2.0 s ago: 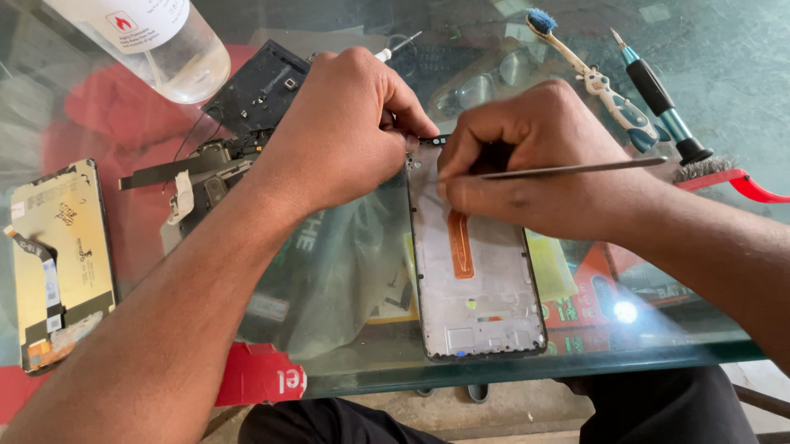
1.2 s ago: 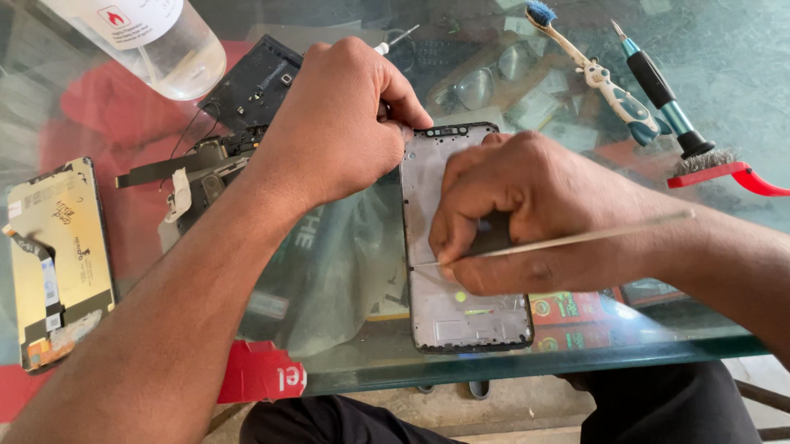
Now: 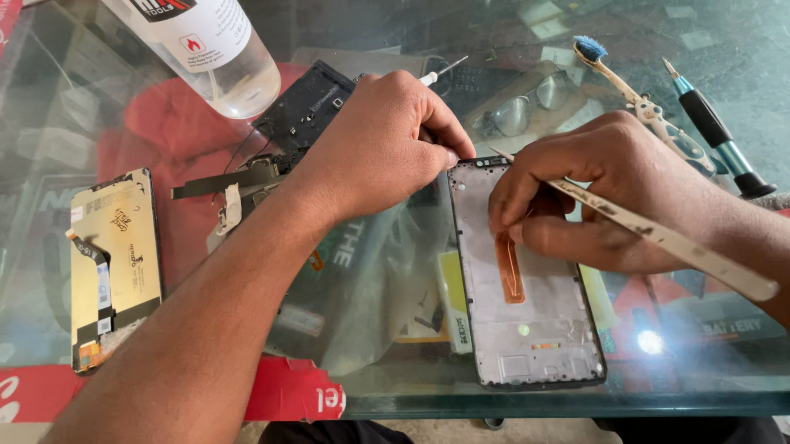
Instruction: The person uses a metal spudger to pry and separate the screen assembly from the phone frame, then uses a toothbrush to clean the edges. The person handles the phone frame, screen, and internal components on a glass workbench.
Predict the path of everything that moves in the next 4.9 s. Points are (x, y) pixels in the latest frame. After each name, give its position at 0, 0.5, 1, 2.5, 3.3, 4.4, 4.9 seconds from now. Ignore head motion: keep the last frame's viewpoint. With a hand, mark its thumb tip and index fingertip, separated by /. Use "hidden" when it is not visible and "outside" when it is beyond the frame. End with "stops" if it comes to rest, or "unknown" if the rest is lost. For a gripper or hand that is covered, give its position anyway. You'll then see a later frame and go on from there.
flat metal spudger: (630, 221) (613, 203) (619, 170) (580, 152) (576, 160) outside outside
grey phone frame with copper strip: (522, 271) (518, 270) (529, 278) (536, 238) (542, 238) (594, 270) (594, 270)
phone screen assembly with flex cable: (116, 268) (116, 268) (116, 268) hidden (103, 261) (515, 67) (509, 95)
left hand: (442, 153)/(467, 149) (465, 193)/(466, 153) (473, 166)/(481, 167) unknown
right hand: (534, 225)/(522, 224) (532, 222)/(528, 215) (573, 135)/(551, 148) (494, 170)/(531, 129) (501, 180)/(517, 132) (601, 81)/(682, 72) (583, 116)/(676, 96)

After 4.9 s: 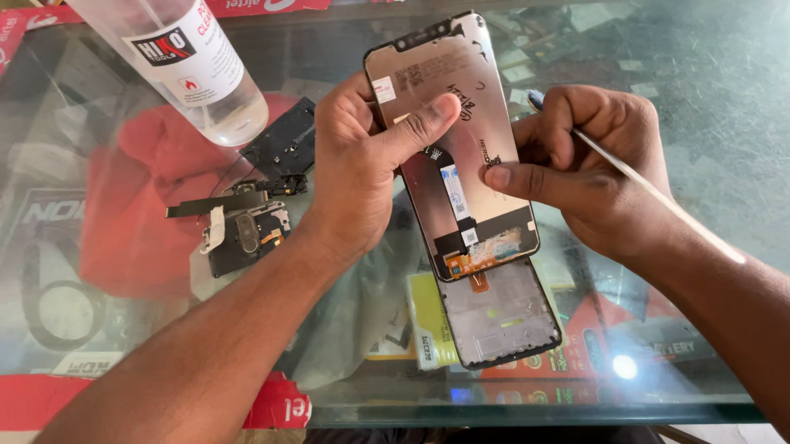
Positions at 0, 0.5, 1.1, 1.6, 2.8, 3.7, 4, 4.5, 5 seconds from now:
flat metal spudger: (642, 183) (626, 189) (606, 199) (645, 184) (543, 259) (608, 189) (615, 170) (611, 175) (611, 176)
phone screen assembly with flex cable: (451, 148) (459, 138) (458, 148) (465, 190) (458, 219) (440, 163) (459, 127) (464, 123) (466, 124)
left hand: (440, 105)/(440, 82) (449, 116)/(427, 40) (478, 163)/(438, 14) (456, 121)/(464, 57) (442, 108)/(448, 80) (414, 64)/(420, 55) (395, 83)/(388, 38) (425, 97)/(428, 90) (431, 100)/(430, 88)
right hand: (501, 171)/(564, 162) (495, 174)/(560, 167) (484, 193)/(557, 180) (525, 135)/(582, 142) (493, 239)/(474, 204) (498, 182)/(551, 162) (501, 157)/(562, 149) stops

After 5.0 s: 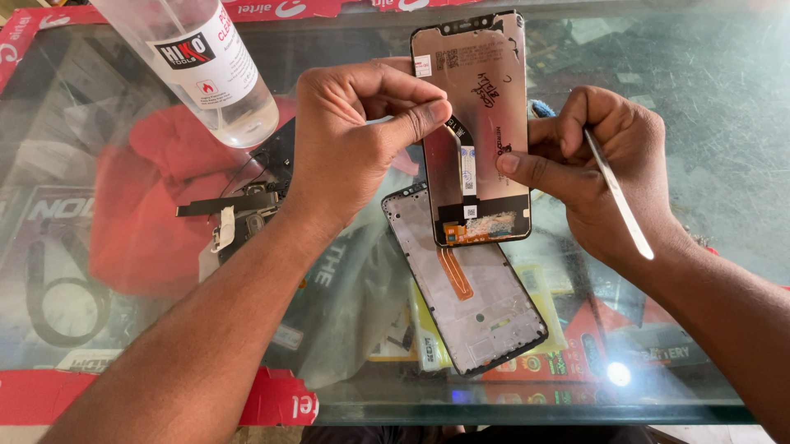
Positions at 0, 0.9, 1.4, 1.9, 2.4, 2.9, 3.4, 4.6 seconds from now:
flat metal spudger: (612, 185) (612, 187) (623, 185) (641, 218) (678, 145) (655, 157) (646, 146) (651, 152)
phone screen assembly with flex cable: (474, 132) (470, 134) (472, 140) (463, 209) (459, 253) (463, 252) (469, 258) (471, 259)
left hand: (442, 109)/(441, 98) (445, 116)/(434, 119) (440, 115)/(421, 115) (463, 134)/(468, 93) (478, 186)/(472, 162) (471, 175)/(462, 157) (475, 183)/(467, 166) (473, 178)/(458, 165)
right hand: (509, 160)/(567, 159) (508, 164)/(566, 160) (514, 165)/(568, 157) (514, 201)/(565, 187) (611, 117)/(558, 121) (543, 161)/(543, 163) (543, 155)/(553, 157) (530, 145)/(537, 156)

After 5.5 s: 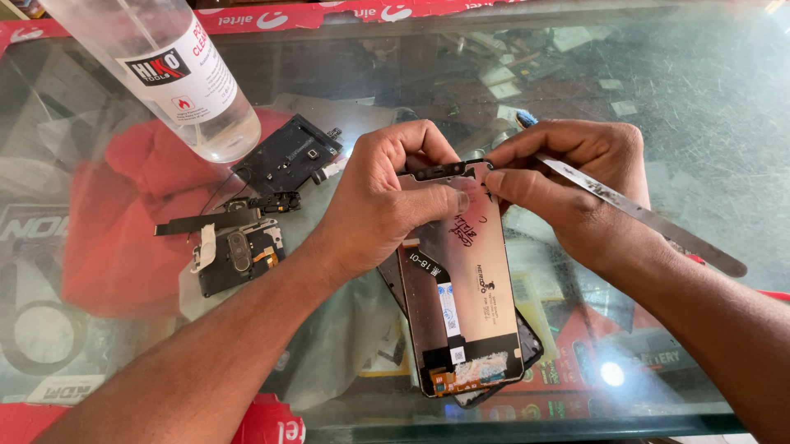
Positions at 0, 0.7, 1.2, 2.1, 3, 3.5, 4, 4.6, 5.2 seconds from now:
flat metal spudger: (630, 207) (636, 191) (612, 222) (583, 238) (626, 197) (604, 222) (653, 176) (594, 227) (644, 173)
right hand: (500, 172)/(491, 165) (517, 152)/(496, 165) (510, 159)/(495, 171) (505, 172)/(515, 172) (494, 157)/(492, 158) (498, 168)/(493, 171) (527, 143)/(497, 162) (501, 166)/(496, 173) (515, 140)/(505, 175)

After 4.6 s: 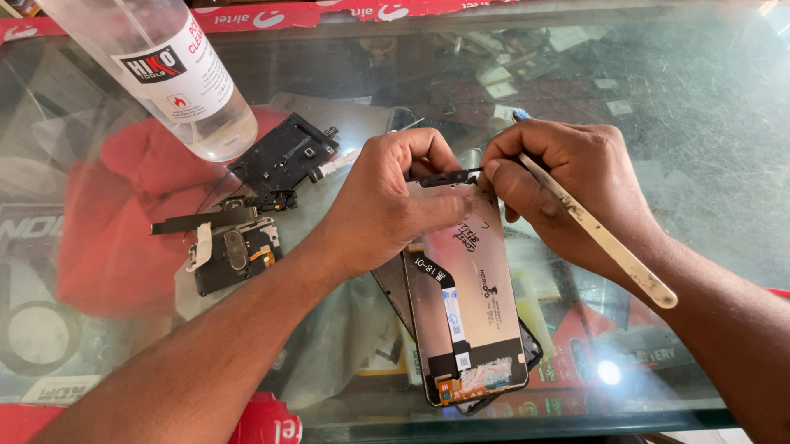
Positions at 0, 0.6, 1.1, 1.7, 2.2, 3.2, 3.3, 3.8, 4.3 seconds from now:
flat metal spudger: (590, 224) (640, 170) (633, 184) (625, 195) (622, 202) (638, 183) (645, 179) (661, 155) (644, 161)
phone screen assembly with flex cable: (462, 286) (461, 277) (467, 262) (465, 272) (466, 271) (467, 256) (469, 251) (483, 218) (460, 178)
left hand: (467, 204)/(447, 192) (475, 194)/(459, 182) (437, 159)/(462, 159) (442, 133)/(443, 182) (454, 157)/(458, 163) (410, 102)/(431, 124) (413, 102)/(427, 125) (423, 112)/(451, 150) (435, 141)/(484, 129)
right hand: (498, 164)/(494, 171) (512, 138)/(502, 173) (487, 167)/(485, 172) (480, 175)/(478, 179) (480, 179)/(479, 177) (499, 155)/(493, 165) (504, 147)/(498, 160) (542, 106)/(522, 123) (545, 110)/(531, 114)

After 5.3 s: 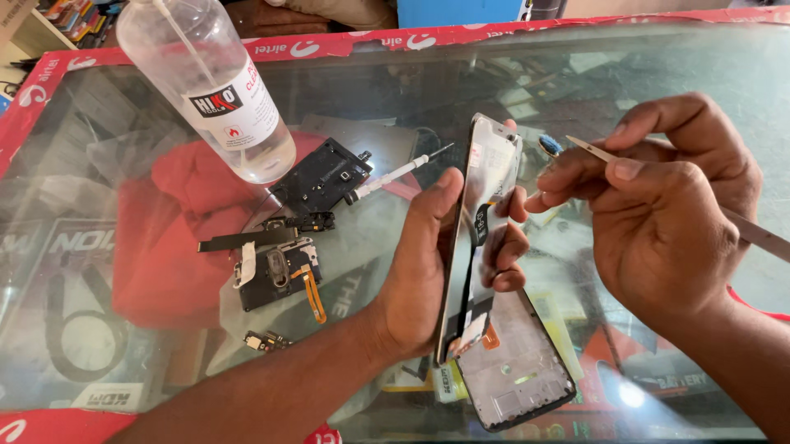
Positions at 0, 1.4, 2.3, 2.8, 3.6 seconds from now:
flat metal spudger: (697, 203) (649, 225) (654, 253) (662, 222) (661, 250)
phone screen assembly with flex cable: (479, 234) (501, 280) stops
left hand: (447, 170)/(521, 204) (481, 199)/(515, 157) (487, 203)/(516, 162) stops
right hand: (631, 170)/(615, 141) (550, 193)/(550, 184) (544, 206)/(550, 197) (561, 181)/(566, 175) (552, 195)/(555, 191)

